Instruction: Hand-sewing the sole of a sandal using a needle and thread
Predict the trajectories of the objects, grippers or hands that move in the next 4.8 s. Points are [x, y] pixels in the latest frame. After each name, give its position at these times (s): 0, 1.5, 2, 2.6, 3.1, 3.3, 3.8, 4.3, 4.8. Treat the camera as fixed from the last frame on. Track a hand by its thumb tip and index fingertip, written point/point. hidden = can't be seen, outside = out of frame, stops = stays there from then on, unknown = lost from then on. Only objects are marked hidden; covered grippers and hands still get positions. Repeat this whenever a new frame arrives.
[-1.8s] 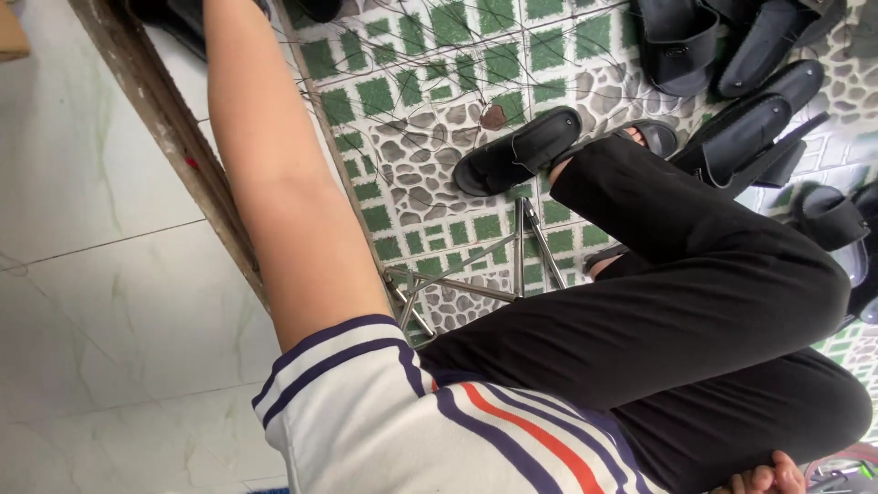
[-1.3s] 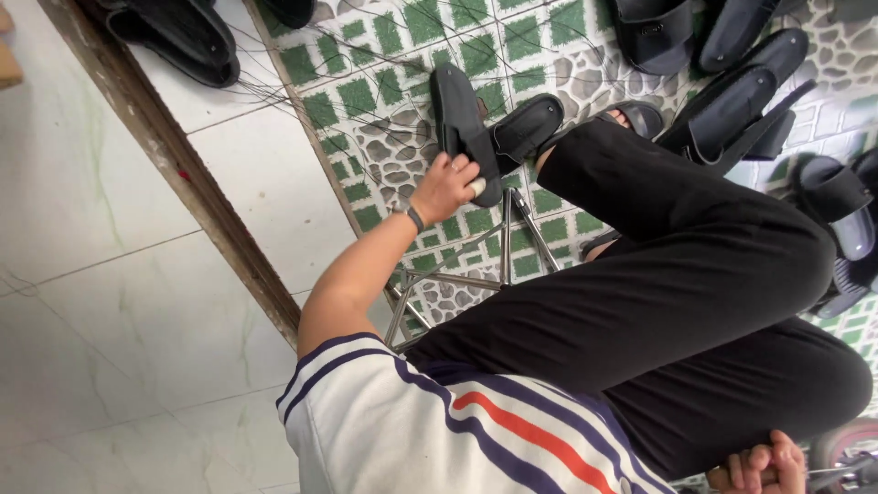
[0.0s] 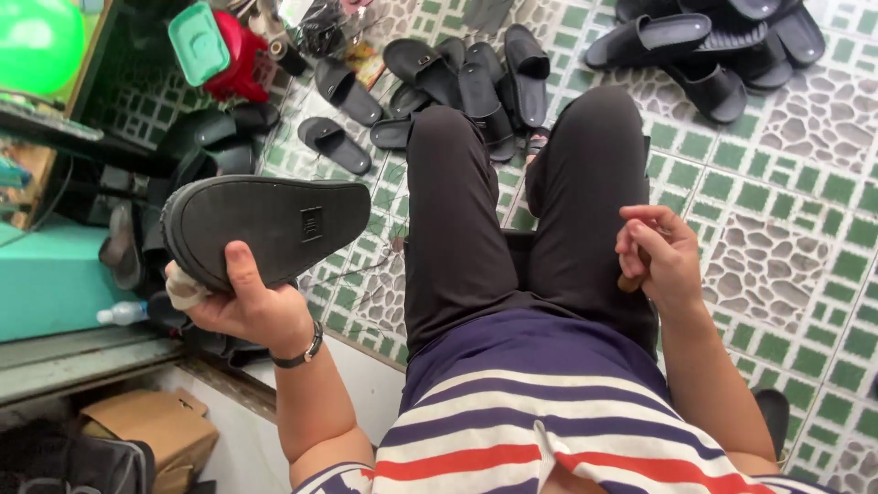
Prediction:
black slide sandal: [268, 231] [512, 226] [533, 217] [506, 195] [501, 199] [501, 200] [489, 199] stops
sewing awl needle with handle: [632, 272] hidden [569, 209] [530, 230] [524, 226] [519, 225] [521, 232] [522, 238] hidden
black sewing thread: hidden hidden [484, 234] [421, 218] [413, 220] [409, 229] [400, 228] [398, 241] [405, 250]
left hand: [235, 248]/[194, 253] [548, 302]/[544, 301] [429, 229]/[416, 208] [518, 239]/[504, 208] [510, 245]/[497, 215] [509, 247]/[496, 223] [497, 240]/[490, 225] [484, 237]/[492, 237] [503, 233]/[513, 202]
right hand: [634, 224]/[626, 210] [512, 225]/[515, 196] [538, 197]/[545, 181] [554, 237]/[533, 222] [549, 232]/[523, 216] [549, 234]/[516, 212] [518, 245]/[509, 220] [516, 243]/[517, 221] [579, 261]/[549, 235]

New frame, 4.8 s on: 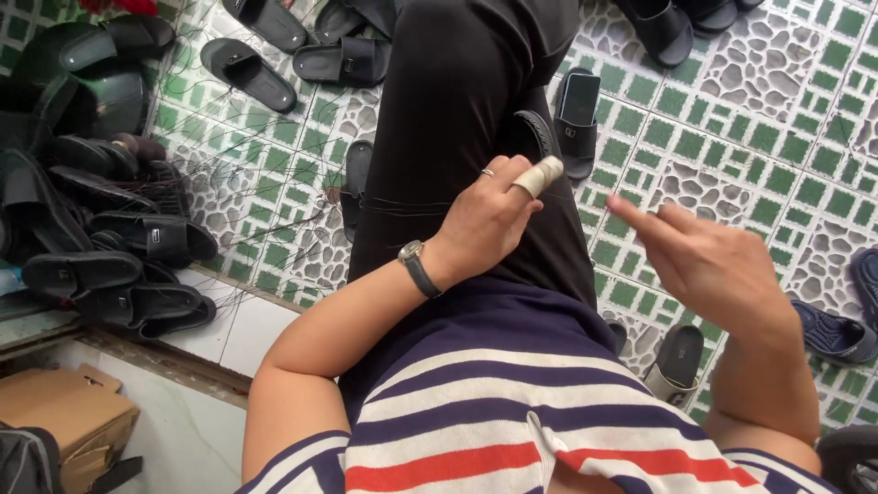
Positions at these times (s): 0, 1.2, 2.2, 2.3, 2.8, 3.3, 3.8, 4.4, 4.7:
black slide sandal: [532, 145] [540, 162] [532, 154] [532, 154] [530, 154] [536, 162] [531, 155] stops
sewing awl needle with handle: hidden [609, 227] [551, 186] [544, 185] [548, 188] [550, 195] [552, 202] [575, 219] [588, 228]
black sewing thread: [409, 206] [408, 215] [450, 185] [500, 188] [403, 194] [418, 194] [434, 195] [411, 226] [404, 233]
left hand: [536, 196]/[558, 159] [520, 191]/[504, 181] [284, 124]/[257, 77] [443, 182]/[455, 127] [540, 201]/[514, 177] [525, 221]/[514, 194] [530, 217]/[520, 228] [548, 214]/[548, 174] [554, 205]/[538, 177]
right hand: [623, 240]/[592, 203] [578, 217]/[606, 152] [581, 190]/[558, 175] [573, 190]/[550, 175] [588, 196]/[549, 178] [565, 207]/[556, 191] [568, 214]/[564, 197] [590, 222]/[563, 196] [570, 232]/[565, 208]

